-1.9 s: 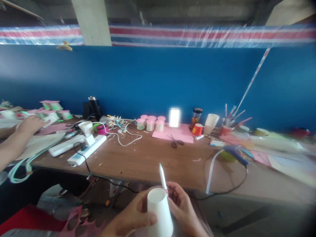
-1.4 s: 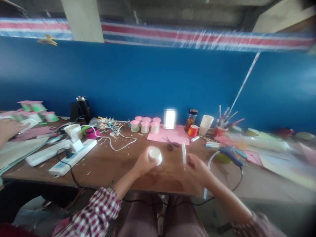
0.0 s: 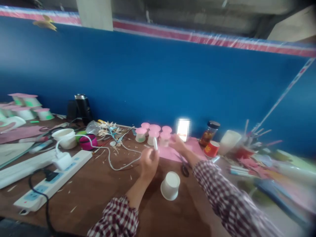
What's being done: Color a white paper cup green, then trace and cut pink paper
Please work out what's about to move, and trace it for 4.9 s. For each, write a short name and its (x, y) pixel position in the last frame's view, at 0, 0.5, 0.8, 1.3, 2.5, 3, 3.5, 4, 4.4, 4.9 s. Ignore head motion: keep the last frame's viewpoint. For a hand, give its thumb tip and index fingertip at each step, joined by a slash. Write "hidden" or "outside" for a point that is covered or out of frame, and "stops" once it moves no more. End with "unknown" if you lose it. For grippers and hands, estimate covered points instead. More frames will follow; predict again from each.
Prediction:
white marker with green tip: (156, 144) (157, 145) (156, 144) (155, 145) (159, 153) (173, 185) (210, 222) outside outside outside
paper cup with green patch: (165, 140) (165, 140) (165, 140) (168, 141) (190, 156) (212, 198) (242, 230) (222, 230) (210, 236) outside
left hand: (157, 151)/(156, 150) (158, 150)/(156, 150) (157, 150)/(155, 149) (157, 151)/(155, 150) (170, 157)/(169, 156) (192, 189)/(185, 192) (222, 229)/(225, 235) (209, 228)/(205, 232) outside/(186, 235) outside
right hand: (169, 144)/(171, 134) (165, 145)/(168, 136) (175, 144)/(173, 136) (174, 140)/(169, 135) (193, 150)/(190, 147) (212, 191)/(210, 164) outside/(210, 235) outside outside outside

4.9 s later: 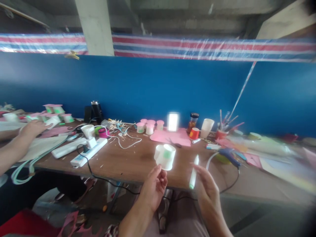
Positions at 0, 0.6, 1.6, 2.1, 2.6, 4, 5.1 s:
white marker with green tip: (194, 172) (203, 175) (196, 169) (198, 168) (193, 169) (175, 166) (182, 164)
paper cup with green patch: (167, 157) (175, 170) (179, 177) (165, 164) (163, 166) (149, 164) (146, 142)
left hand: (161, 167)/(160, 167) (164, 166)/(167, 163) (183, 193)/(183, 184) (166, 175)/(167, 167) (163, 174)/(163, 170) (148, 169)/(150, 168) (143, 140)/(146, 139)
right hand: (194, 175)/(193, 167) (196, 174)/(194, 170) (186, 177)/(188, 163) (189, 175)/(190, 163) (185, 176)/(184, 166) (178, 173)/(172, 173) (185, 171)/(181, 168)

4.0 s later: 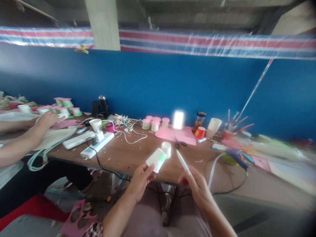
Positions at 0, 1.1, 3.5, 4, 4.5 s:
white marker with green tip: (183, 163) (189, 161) (187, 163) (186, 160) (182, 135)
paper cup with green patch: (157, 160) (152, 138) (155, 136) hidden hidden
left hand: (156, 165)/(157, 163) (150, 136)/(153, 135) (151, 135)/(151, 135) unknown
right hand: (186, 170)/(180, 169) (192, 169)/(188, 165) (191, 171)/(186, 168) (190, 167)/(186, 165) (182, 141)/(182, 143)

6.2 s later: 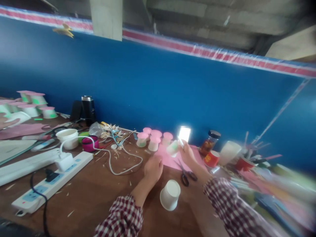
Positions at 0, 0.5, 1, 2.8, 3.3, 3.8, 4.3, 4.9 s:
white marker with green tip: (181, 143) (171, 141) (170, 141) hidden hidden hidden (158, 150) (156, 151)
paper cup with green patch: (173, 149) (167, 146) (166, 145) (165, 148) stops
left hand: (161, 161)/(164, 160) (163, 165)/(164, 164) (164, 166)/(163, 164) (162, 160)/(164, 158) (163, 160)/(164, 158) (162, 158)/(164, 158) (164, 154)/(164, 156) (161, 154)/(158, 163)
right hand: (179, 145)/(179, 140) (172, 144)/(172, 138) (170, 144)/(170, 138) unknown

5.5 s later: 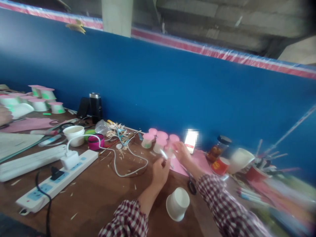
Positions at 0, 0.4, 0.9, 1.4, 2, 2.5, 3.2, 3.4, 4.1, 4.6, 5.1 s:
white marker with green tip: (164, 155) (165, 156) (165, 156) (165, 157) (165, 157) (166, 156) (166, 158) (166, 158) (170, 160) stops
paper cup with green patch: (171, 151) (176, 151) (179, 151) (180, 149) (182, 149) (189, 153) (194, 156) stops
paper cup with pink top: (174, 140) (174, 140) (174, 140) (174, 140) (174, 140) (174, 140) (174, 140) (174, 140) (172, 146) (170, 148) (170, 149)
right hand: (174, 149)/(172, 144) (181, 150)/(178, 145) (185, 150)/(181, 145) (181, 148)/(182, 138) (179, 150)/(185, 140) (190, 154)/(191, 145) (193, 150)/(195, 141) (184, 146)/(186, 137) unknown

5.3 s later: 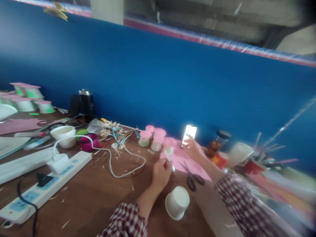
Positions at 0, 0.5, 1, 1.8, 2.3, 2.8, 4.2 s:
paper cup with green patch: (193, 152) (193, 152) (193, 152) (193, 152) (193, 152) (193, 152) (171, 137)
pink paper circle: hidden (204, 167) (200, 159) (194, 146) (194, 146) (194, 147) (172, 133)
right hand: (184, 144)/(186, 134) (201, 153)/(201, 154) unknown

